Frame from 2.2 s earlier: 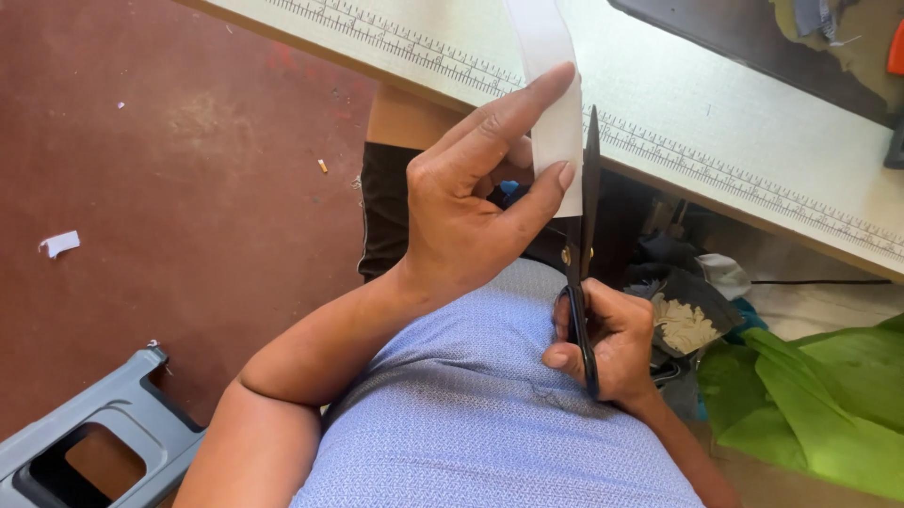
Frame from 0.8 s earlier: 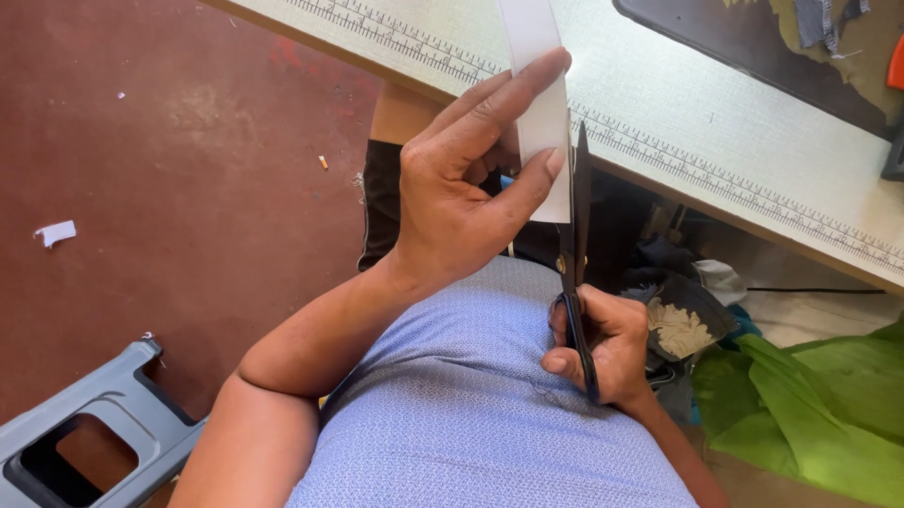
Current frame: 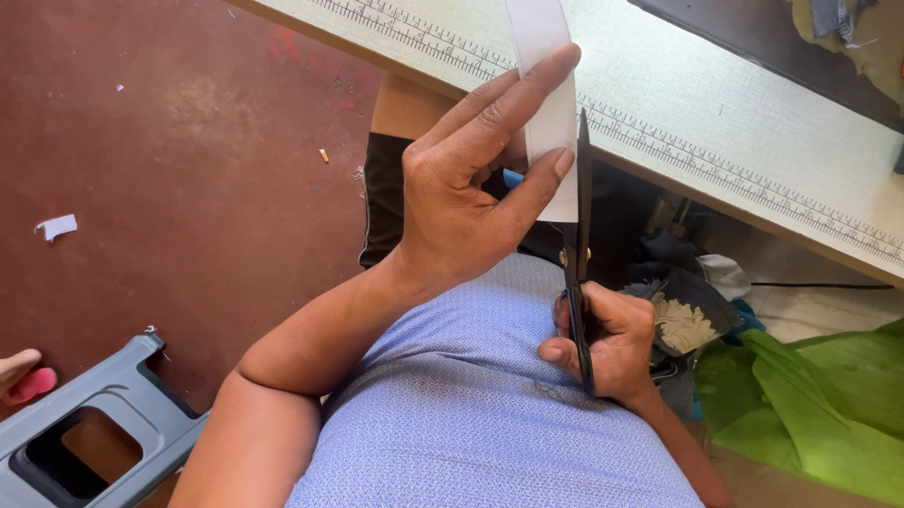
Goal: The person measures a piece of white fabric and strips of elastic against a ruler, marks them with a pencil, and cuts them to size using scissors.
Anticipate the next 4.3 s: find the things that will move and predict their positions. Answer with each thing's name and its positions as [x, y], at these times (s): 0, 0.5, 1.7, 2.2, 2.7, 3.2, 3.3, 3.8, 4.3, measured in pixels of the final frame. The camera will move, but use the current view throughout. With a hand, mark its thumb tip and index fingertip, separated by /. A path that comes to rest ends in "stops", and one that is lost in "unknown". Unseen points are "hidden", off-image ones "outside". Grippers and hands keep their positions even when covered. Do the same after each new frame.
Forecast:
white fabric strip: [544, 56] [545, 57] [537, 62] [539, 67] [538, 79] [538, 82] [540, 82] [542, 86] [540, 96]
left hand: [569, 145]/[555, 65] [571, 147]/[559, 66] [564, 156]/[550, 74] [567, 168]/[554, 91] [555, 151]/[543, 73] [557, 161]/[545, 83] [558, 162]/[545, 84] [559, 168]/[552, 90] [557, 155]/[544, 78]

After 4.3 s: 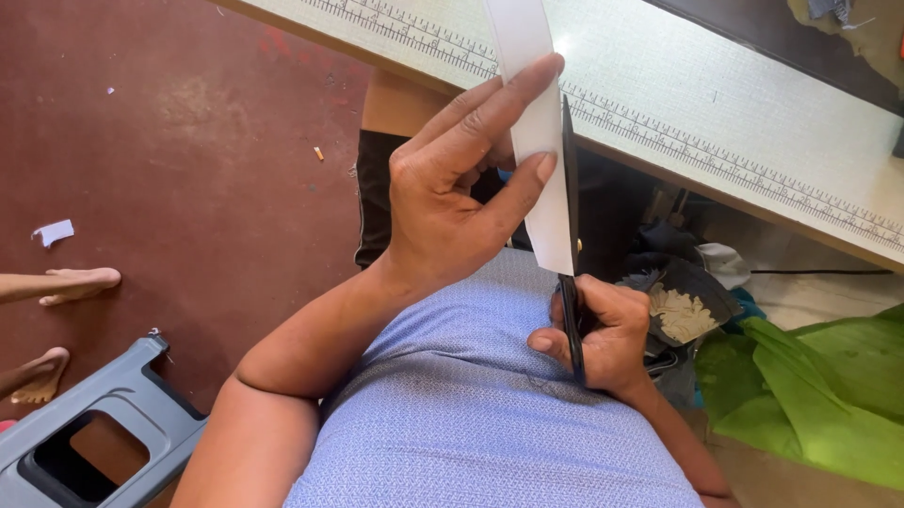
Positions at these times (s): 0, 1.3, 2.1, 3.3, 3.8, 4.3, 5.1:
black tailor's scissors: [572, 248] [694, 203] outside [567, 261] stops
white fabric strip: [531, 87] [497, 85] [580, 234] outside [512, 8] [513, 14] [510, 7]
left hand: [551, 147]/[535, 68] [519, 221]/[528, 174] [441, 304]/[451, 300] [533, 157]/[540, 32] stops
right hand: [534, 340]/[557, 328] [564, 262]/[583, 238] [722, 191]/[741, 207] [562, 390]/[550, 331] [552, 380]/[549, 332] [551, 385]/[547, 331] [543, 373]/[550, 334]

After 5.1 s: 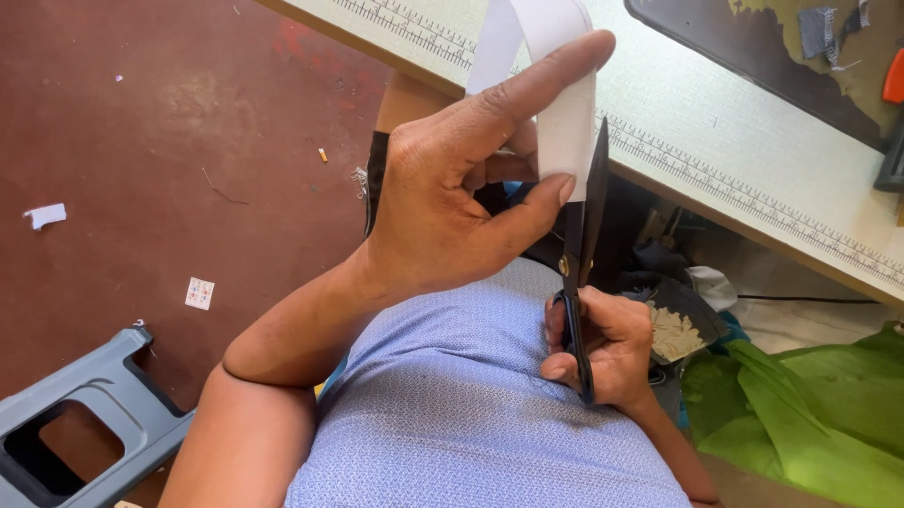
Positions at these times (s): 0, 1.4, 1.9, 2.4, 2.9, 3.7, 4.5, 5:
white fabric strip: [548, 21] [553, 16] [554, 21] [549, 23] [546, 27] [554, 40] [560, 25] [566, 43]
left hand: [560, 165]/[577, 51] [560, 179]/[586, 65] [560, 185]/[587, 76] [560, 179]/[585, 63] [562, 164]/[580, 60] [564, 178]/[593, 81] [578, 144]/[586, 32] [580, 154]/[596, 55]

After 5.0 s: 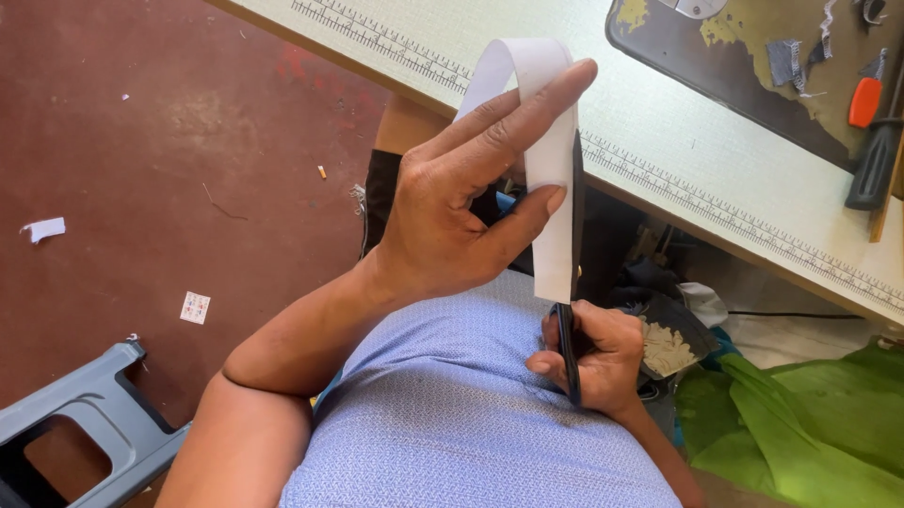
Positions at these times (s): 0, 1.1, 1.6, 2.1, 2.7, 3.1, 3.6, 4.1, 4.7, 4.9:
white fabric strip: [544, 73] [557, 80] [556, 86] [564, 101] [546, 110] [558, 124] [556, 132] [536, 144] [545, 176] [543, 176]
left hand: [560, 172]/[569, 85] [564, 179]/[578, 92] [562, 193]/[578, 97] [561, 210]/[587, 102] [564, 178]/[558, 59] [555, 181]/[566, 85] [554, 181]/[567, 92] [549, 143]/[533, 38] [551, 180]/[546, 87] [551, 180]/[544, 87]
right hand: [535, 360]/[551, 350] [541, 368]/[549, 347] [537, 366]/[550, 348] [543, 370]/[557, 350] [533, 365]/[564, 353] [541, 374]/[555, 346] [536, 367]/[551, 349] [528, 369]/[556, 353] [518, 352]/[568, 355] [517, 358]/[557, 352]

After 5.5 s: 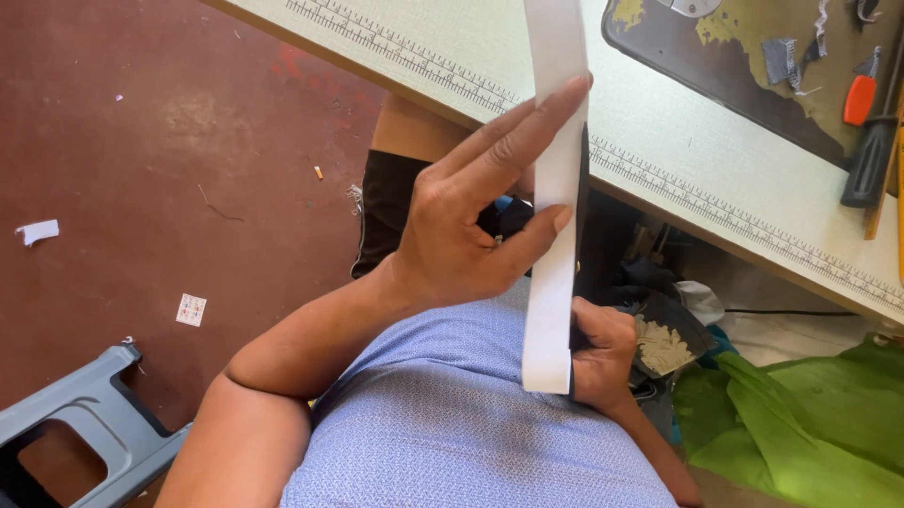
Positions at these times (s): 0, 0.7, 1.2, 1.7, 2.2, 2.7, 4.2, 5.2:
black tailor's scissors: [578, 268] [588, 261] [593, 264] [585, 266] [587, 266] [590, 268] [713, 203] [746, 169]
white fabric strip: [557, 190] [566, 232] [572, 247] [569, 242] [568, 261] [567, 291] [508, 259] [442, 251]
left hand: [562, 192]/[563, 100] [565, 168]/[563, 75] [574, 196]/[574, 114] [567, 123]/[566, 29] [567, 159]/[566, 72] [572, 197]/[576, 123] [489, 148]/[454, 55] [445, 247]/[457, 226]
right hand: [522, 352]/[547, 334] [524, 349]/[545, 338] [525, 348]/[548, 334] [523, 336]/[538, 330] [522, 343]/[540, 334] [525, 347]/[547, 331] [659, 271]/[681, 268] [576, 164]/[603, 104]

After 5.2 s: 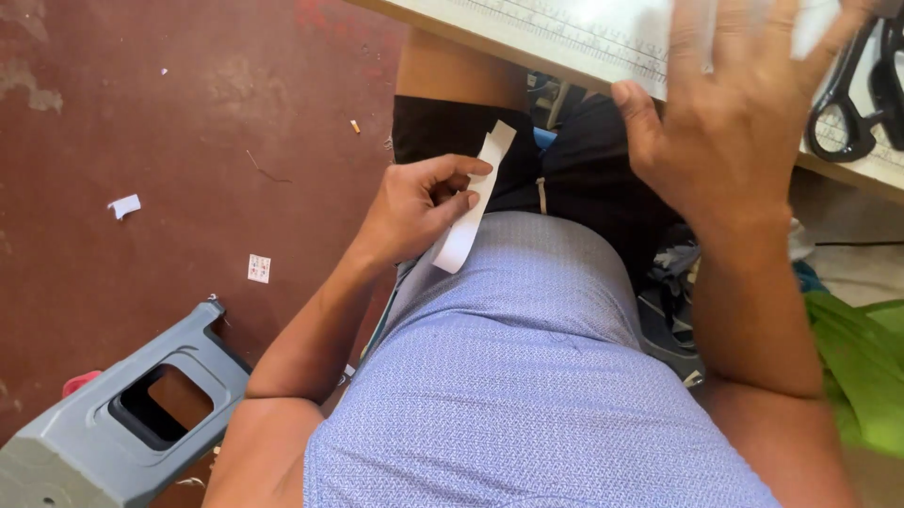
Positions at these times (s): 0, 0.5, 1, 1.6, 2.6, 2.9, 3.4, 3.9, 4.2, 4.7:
white fabric strip: [472, 202] [477, 201] [499, 184] [509, 159] outside outside outside outside outside outside
left hand: [474, 197]/[486, 173] [479, 202]/[490, 158] [478, 231]/[473, 172] [410, 154]/[417, 152] outside/[215, 30] outside outside outside outside outside
right hand: [617, 87]/[655, 1] [492, 171]/[505, 102] [546, 148]/[554, 139] [612, 163]/[630, 145] [528, 19]/[538, 35] [509, 29]/[522, 44] [503, 14]/[519, 49] [506, 22]/[521, 35] [507, 23]/[522, 37] outside/[512, 21]

